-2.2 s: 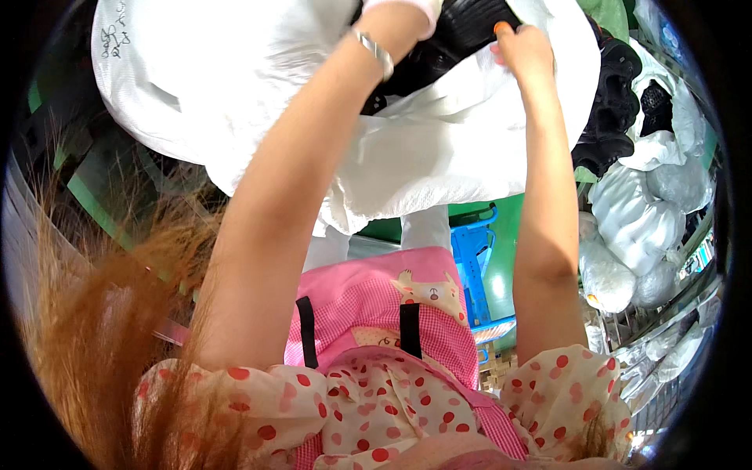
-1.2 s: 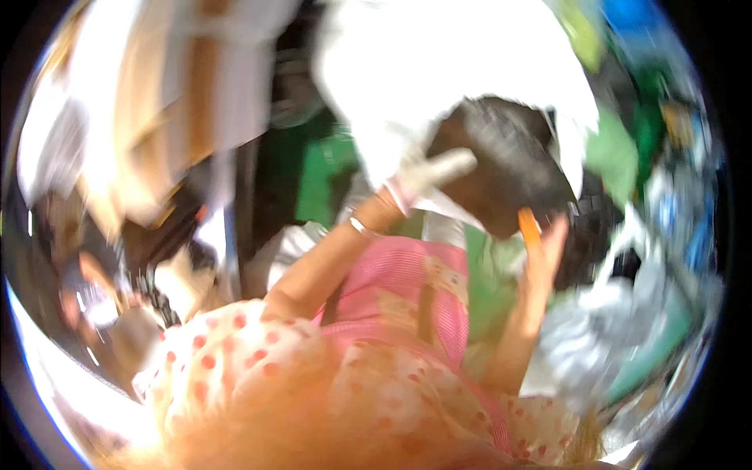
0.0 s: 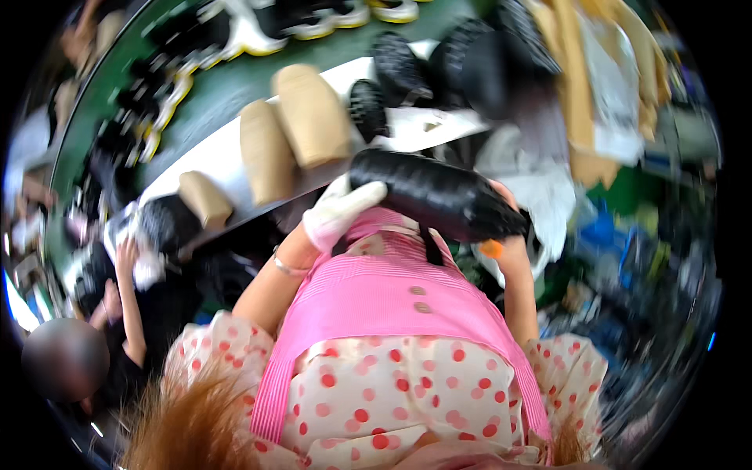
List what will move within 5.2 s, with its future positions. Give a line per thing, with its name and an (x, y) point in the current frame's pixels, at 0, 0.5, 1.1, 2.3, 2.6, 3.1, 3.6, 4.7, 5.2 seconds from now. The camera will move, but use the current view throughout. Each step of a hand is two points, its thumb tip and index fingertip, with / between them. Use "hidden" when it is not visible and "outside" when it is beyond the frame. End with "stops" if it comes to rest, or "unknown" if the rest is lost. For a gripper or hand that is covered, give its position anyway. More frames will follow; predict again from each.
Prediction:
thick stack of black perforated shoe inserts: (435, 194) (518, 238) (525, 235) hidden hidden hidden hidden hidden hidden
small stack of black perforated shoe inserts: hidden hidden hidden hidden (508, 226) (515, 222) (494, 225) (519, 240) (372, 131)
left hand: (381, 190)/(391, 179) (515, 227)/(508, 228) (534, 223)/(530, 218) (493, 196)/(486, 194) (519, 213)/(512, 204) (524, 205)/(524, 207) (500, 206)/(498, 209) (496, 231)/(496, 230) (364, 209)/(362, 184)
right hand: (468, 240)/(486, 183) (538, 261)/(529, 251) (515, 241)/(512, 239) (508, 218)/(506, 215) (518, 220)/(510, 214) (519, 222)/(517, 218) (497, 226)/(499, 223) (522, 260)/(527, 232) (372, 159)/(401, 120)

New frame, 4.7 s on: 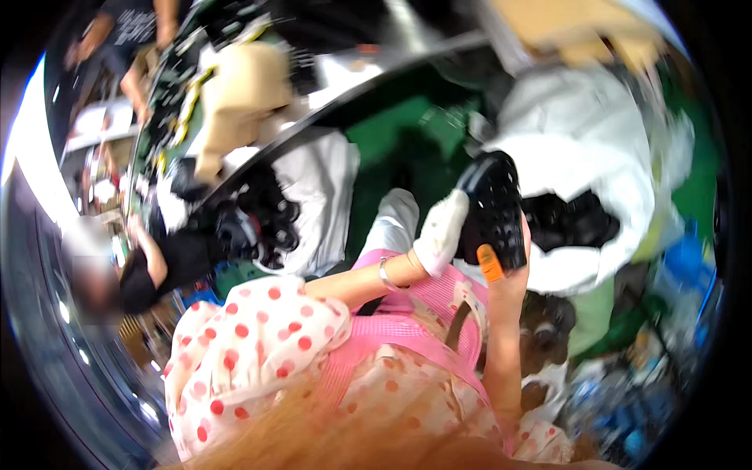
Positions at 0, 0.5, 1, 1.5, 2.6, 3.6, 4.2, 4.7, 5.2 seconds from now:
small stack of black perforated shoe inserts: (491, 211) (279, 77) (293, 59) stops
black perforated shoe insert: hidden hidden hidden hidden hidden hidden hidden (311, 63) (174, 93)
black sneaker with white and yellow sole: hidden hidden (161, 138) (161, 138) hidden (177, 94) (186, 89) (179, 91) (147, 108)
black sneaker with white and yellow sole: hidden hidden (169, 129) (169, 129) hidden (203, 88) (215, 74) (203, 75) (203, 75)
row of black sneakers with white and yellow soles: hidden (206, 46) (206, 46) (206, 46) (266, 44) (276, 4) outside outside outside
left hand: (453, 193)/(472, 199) (259, 144)/(278, 127) (204, 140)/(208, 126) (178, 97)/(181, 93) (179, 138)/(176, 143) (190, 89)/(193, 90) (203, 77)/(203, 88) (190, 88)/(182, 89) (165, 86)/(169, 80)
right hand: (482, 243)/(513, 203) (280, 102)/(297, 61) (311, 105)/(338, 67) (199, 52)/(199, 48) (220, 77)/(223, 77) (269, 1)/outside outside (307, 98)/(326, 67) (175, 101)/(184, 83)

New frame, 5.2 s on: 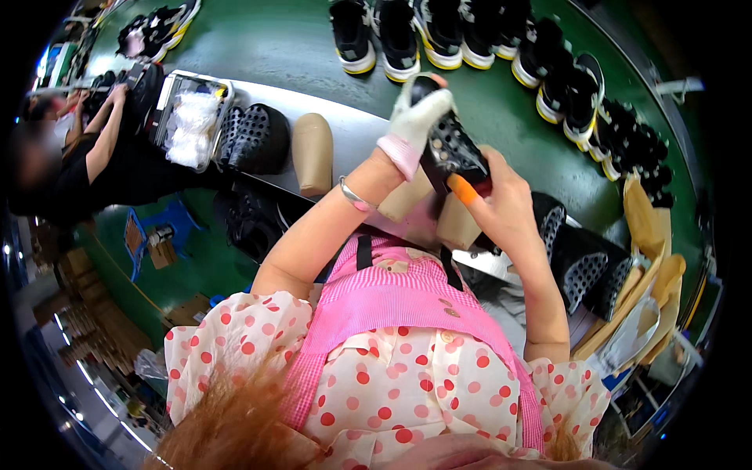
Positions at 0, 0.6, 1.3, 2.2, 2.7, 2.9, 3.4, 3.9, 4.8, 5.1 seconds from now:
black perforated shoe insert: (450, 141) (355, 30) hidden hidden hidden hidden hidden hidden hidden hidden
black perforated shoe insert: hidden hidden hidden hidden hidden (563, 241) (563, 252) (465, 139) outside outside
black sneaker with white and yellow sole: (351, 35) (339, 23) (344, 24) (296, 35) stops
black sneaker with white and yellow sole: (397, 38) (397, 38) (397, 38) (397, 38) (397, 38) (397, 38) (397, 38) (397, 38) (375, 23) (376, 28)
left hand: (442, 96)/(441, 80) (360, 57)/(359, 45) (369, 59)/(367, 65) outside (376, 20)/(380, 2) (378, 107)/(384, 92) (435, 177)/(440, 157) (462, 133)/(471, 109) (400, 57)/(389, 61) (402, 63)/(393, 65)
right hand: (459, 182)/(475, 163) (368, 28)/(381, 23) (353, 27)/(356, 29) (548, 221)/(549, 208) (575, 277)/(580, 260) (578, 300)/(589, 284) (554, 279)/(567, 270) (487, 192)/(503, 162) outside outside

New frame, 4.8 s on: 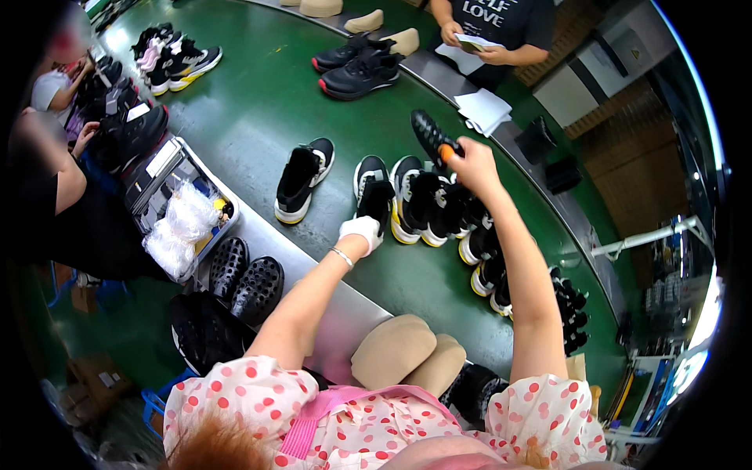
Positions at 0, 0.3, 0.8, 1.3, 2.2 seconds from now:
black perforated shoe insert: (435, 139) (397, 109) (387, 201) (367, 211) hidden
black sneaker with white and yellow sole: (372, 196) (371, 199) (362, 190) (353, 195) (349, 204)
left hand: (384, 237)/(371, 235) (383, 242)/(373, 238) (374, 235)/(364, 231) (366, 237)/(359, 223) (356, 232)/(348, 226)
right hand: (448, 154)/(457, 158) (404, 112)/(414, 119) (409, 217)/(416, 217) (381, 214)/(393, 213) (337, 199)/(338, 196)

